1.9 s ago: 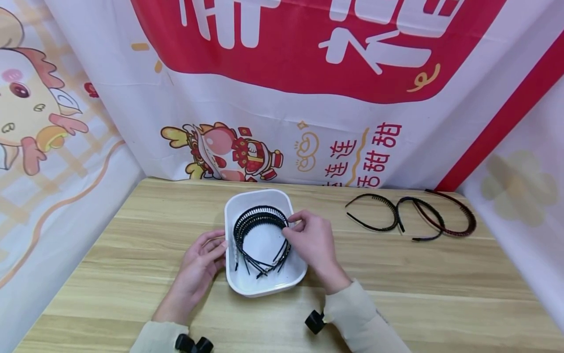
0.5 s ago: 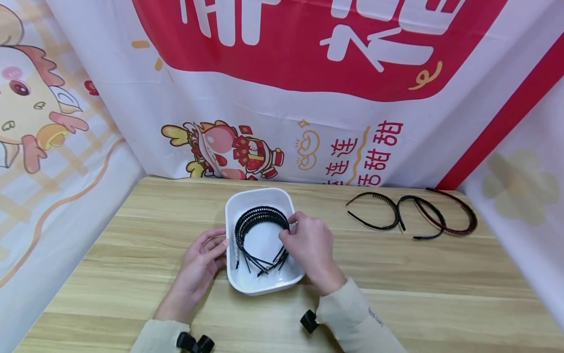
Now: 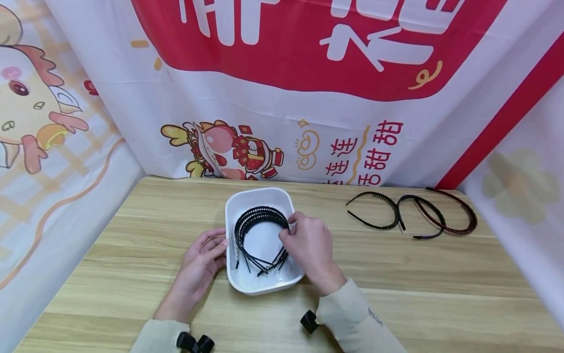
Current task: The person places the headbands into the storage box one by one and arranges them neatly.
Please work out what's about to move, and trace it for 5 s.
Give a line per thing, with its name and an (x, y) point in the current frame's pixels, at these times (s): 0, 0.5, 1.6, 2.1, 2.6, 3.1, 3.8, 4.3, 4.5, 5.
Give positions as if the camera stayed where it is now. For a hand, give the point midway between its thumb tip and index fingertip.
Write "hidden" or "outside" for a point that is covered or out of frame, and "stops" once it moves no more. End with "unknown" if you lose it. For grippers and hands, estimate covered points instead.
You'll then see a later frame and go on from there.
right hand: (282, 226) (282, 226) (302, 217) (349, 214) (376, 218) (423, 220) (448, 228) (448, 227) (448, 227) (452, 223)

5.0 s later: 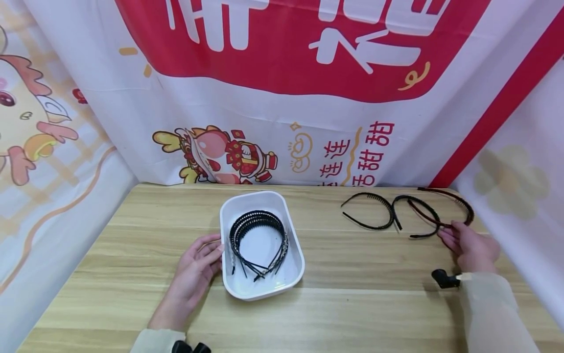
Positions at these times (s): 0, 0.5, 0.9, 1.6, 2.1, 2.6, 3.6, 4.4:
dark red toothed headband: (444, 208) (446, 205) (445, 203) (433, 195) (398, 188) (363, 188) (319, 198) (294, 207)
right hand: (446, 221) (447, 222) (446, 222) (440, 210) (412, 203) (382, 200) (342, 202) (318, 203)

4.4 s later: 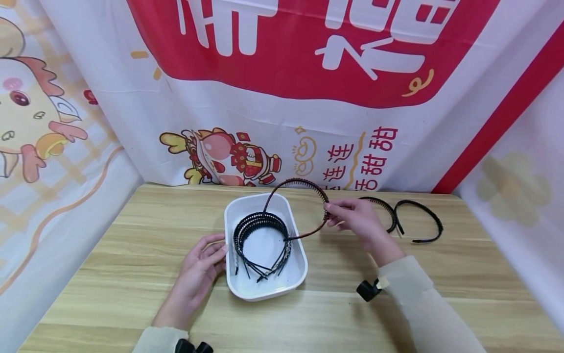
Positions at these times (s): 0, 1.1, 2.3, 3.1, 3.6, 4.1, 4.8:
dark red toothed headband: (298, 209) (267, 234) (261, 236) stops
right hand: (321, 206) (283, 215) (274, 211) (273, 214) (273, 213) (275, 211) (278, 209)

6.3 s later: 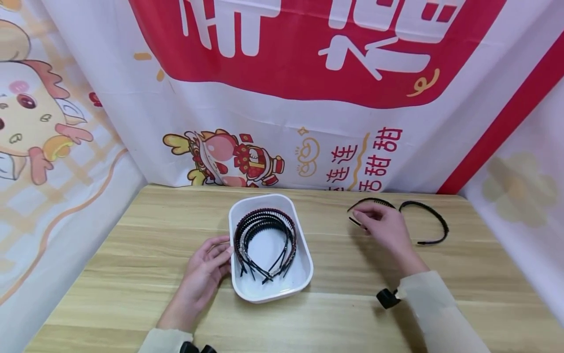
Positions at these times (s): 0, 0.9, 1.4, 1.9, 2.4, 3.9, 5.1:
right hand: (350, 211) (390, 219) (416, 230) (430, 237) stops

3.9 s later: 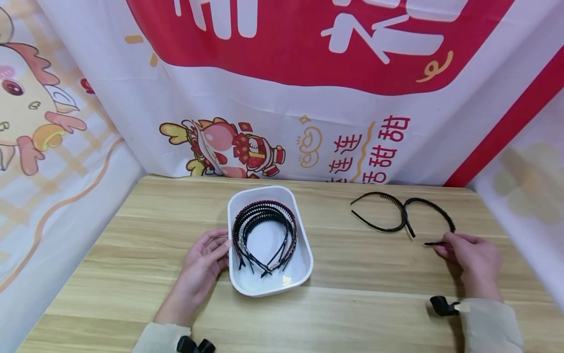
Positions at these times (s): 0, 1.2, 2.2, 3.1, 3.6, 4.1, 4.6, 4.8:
dark navy ridged headband: (429, 221) (423, 224) (424, 218) (395, 211) (363, 204) (338, 208) (323, 208) (315, 209)
right hand: (440, 235) (438, 232) (440, 223) (413, 207) (383, 204) (359, 204) (345, 205) (336, 205)

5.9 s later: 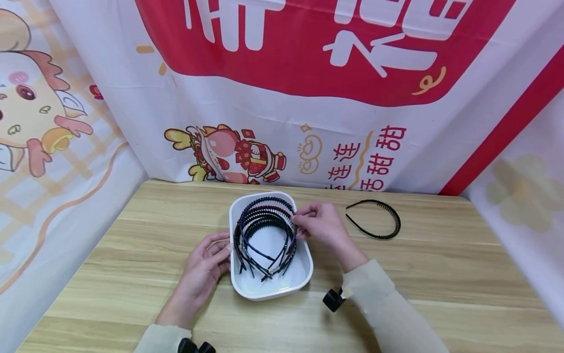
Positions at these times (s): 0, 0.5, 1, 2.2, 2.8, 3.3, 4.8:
right hand: (289, 218) (285, 221) (284, 222) (282, 222) (282, 222) (283, 222) (306, 217)

